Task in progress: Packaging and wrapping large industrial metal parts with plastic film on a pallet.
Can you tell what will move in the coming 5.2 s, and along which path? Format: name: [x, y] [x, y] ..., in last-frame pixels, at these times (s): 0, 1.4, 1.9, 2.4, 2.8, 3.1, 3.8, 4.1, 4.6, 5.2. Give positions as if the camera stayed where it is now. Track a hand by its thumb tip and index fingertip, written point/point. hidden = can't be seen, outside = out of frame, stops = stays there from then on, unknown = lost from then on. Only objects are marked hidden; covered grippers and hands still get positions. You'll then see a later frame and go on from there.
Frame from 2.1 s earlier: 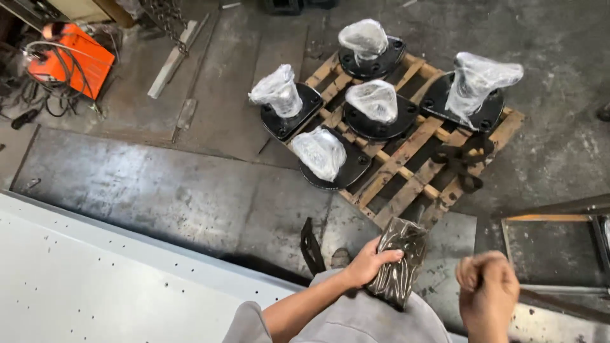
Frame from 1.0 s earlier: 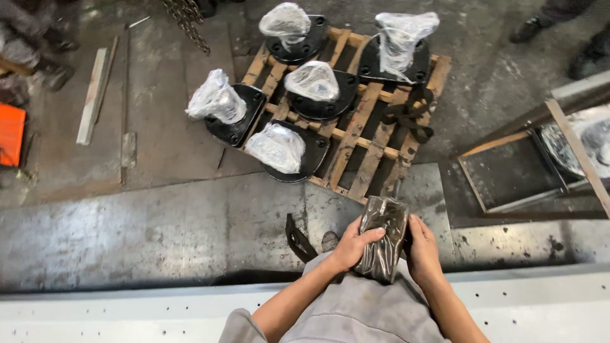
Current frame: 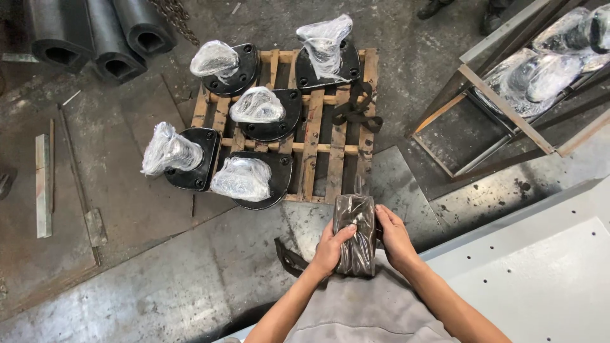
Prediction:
left hand: [353, 227]/[356, 217] [346, 227]/[350, 218] [347, 228]/[350, 219] [347, 228]/[351, 219] [347, 226]/[351, 216] [348, 225]/[351, 214] [353, 241]/[346, 213] [350, 242]/[344, 215] [354, 250]/[347, 220] [356, 251]/[348, 221]
right hand: [379, 208]/[366, 209] [372, 207]/[360, 208] [373, 208]/[363, 208] [372, 210]/[363, 208] [373, 208]/[362, 210] [374, 208]/[362, 209] [357, 218]/[352, 208] [354, 219]/[349, 207] [354, 223]/[350, 210] [357, 225]/[353, 214]

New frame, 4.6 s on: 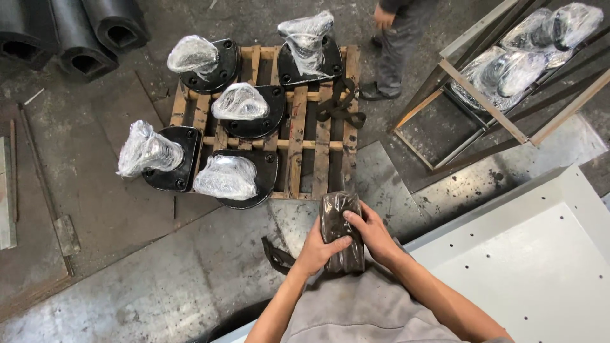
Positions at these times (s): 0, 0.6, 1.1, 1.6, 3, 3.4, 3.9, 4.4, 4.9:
left hand: [348, 239]/[340, 211] [350, 241]/[340, 212] [344, 237]/[337, 211] [343, 237]/[335, 211] [342, 231]/[336, 211] [341, 232]/[336, 213] [339, 233]/[335, 213] stops

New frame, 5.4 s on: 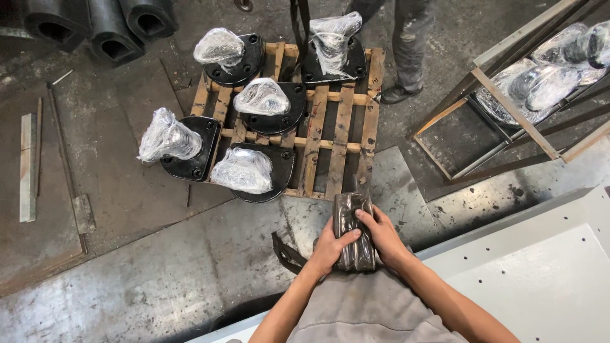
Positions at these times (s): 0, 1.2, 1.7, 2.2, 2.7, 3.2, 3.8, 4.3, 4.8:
plastic-wrapped crane remote control: [355, 232] [357, 232] [358, 234] [356, 236] [356, 237] [360, 232] [361, 231] [367, 232] [369, 234]
left hand: [358, 231]/[353, 214] [360, 231]/[356, 214] [360, 233]/[356, 215] [360, 237]/[355, 218] [362, 241]/[351, 215] [366, 239]/[357, 210] [362, 228]/[360, 208] [368, 230]/[363, 207] [372, 233]/[367, 212]
right hand: [360, 212]/[355, 206] [363, 212]/[357, 209] [364, 213]/[358, 209] [362, 217]/[356, 212] [365, 216]/[357, 212] [371, 209]/[364, 203] [374, 209]/[366, 200] [376, 209]/[369, 202] [378, 210]/[370, 204]

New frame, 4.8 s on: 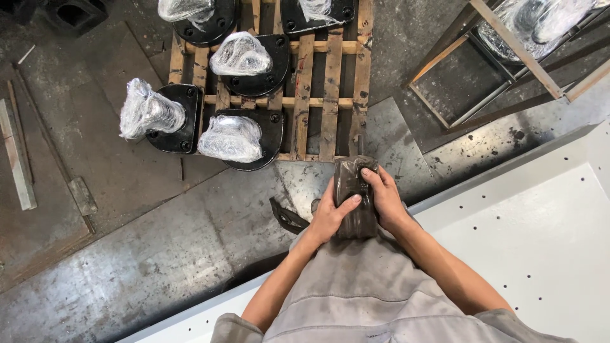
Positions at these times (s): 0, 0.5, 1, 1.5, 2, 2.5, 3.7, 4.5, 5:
left hand: [358, 197]/[354, 175] [357, 195]/[351, 172] [356, 194]/[351, 172] [357, 193]/[351, 172] [355, 194]/[349, 172] [358, 195]/[351, 171] [357, 184]/[350, 165] [349, 191]/[344, 171] [349, 191]/[344, 171]

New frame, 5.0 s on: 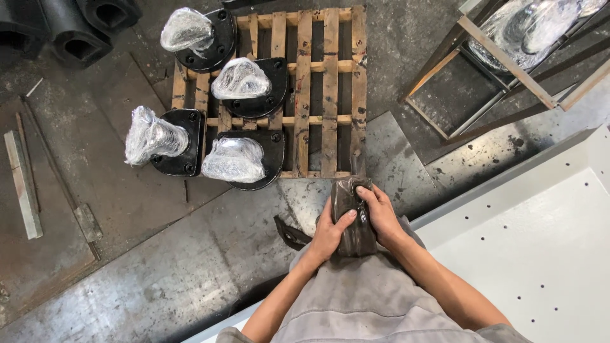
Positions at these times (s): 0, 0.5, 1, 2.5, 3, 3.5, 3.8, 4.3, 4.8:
plastic-wrapped crane remote control: [353, 216] [351, 217] [369, 211] [477, 285] [482, 285] [485, 279] [483, 279] [479, 276] [487, 275]
left hand: [353, 211]/[347, 192] [351, 212]/[348, 192] [369, 213]/[364, 193] [344, 197]/[334, 193] [338, 206]/[328, 202] [335, 203]/[324, 199] [338, 198]/[327, 195] [330, 193]/[321, 190] [357, 202]/[348, 200]
right hand: [361, 189]/[353, 186] [360, 190]/[352, 186] [386, 187]/[376, 181] [483, 279]/[492, 289] [487, 279]/[499, 288] [494, 273]/[500, 283] [491, 275]/[496, 284] [492, 273]/[496, 282] [499, 270]/[509, 289]

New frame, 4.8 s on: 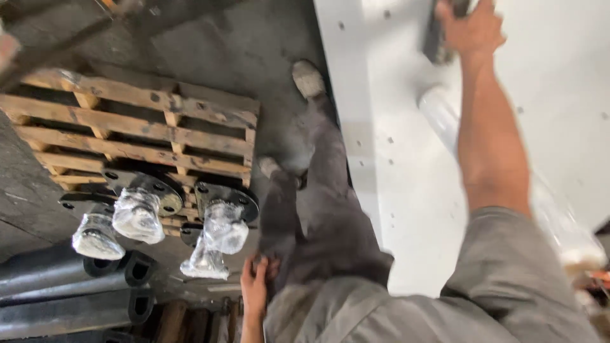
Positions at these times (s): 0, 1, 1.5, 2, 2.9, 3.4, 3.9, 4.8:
roll of clear stretch film: [536, 195] [487, 198] [479, 146] outside outside outside outside outside
left hand: [263, 261]/[261, 252] [242, 278]/[242, 265] [230, 242]/[227, 228] [142, 234]/[147, 212] outside outside outside outside
right hand: [448, 5]/outside [509, 234]/[558, 264] [480, 177]/[528, 163] outside unknown

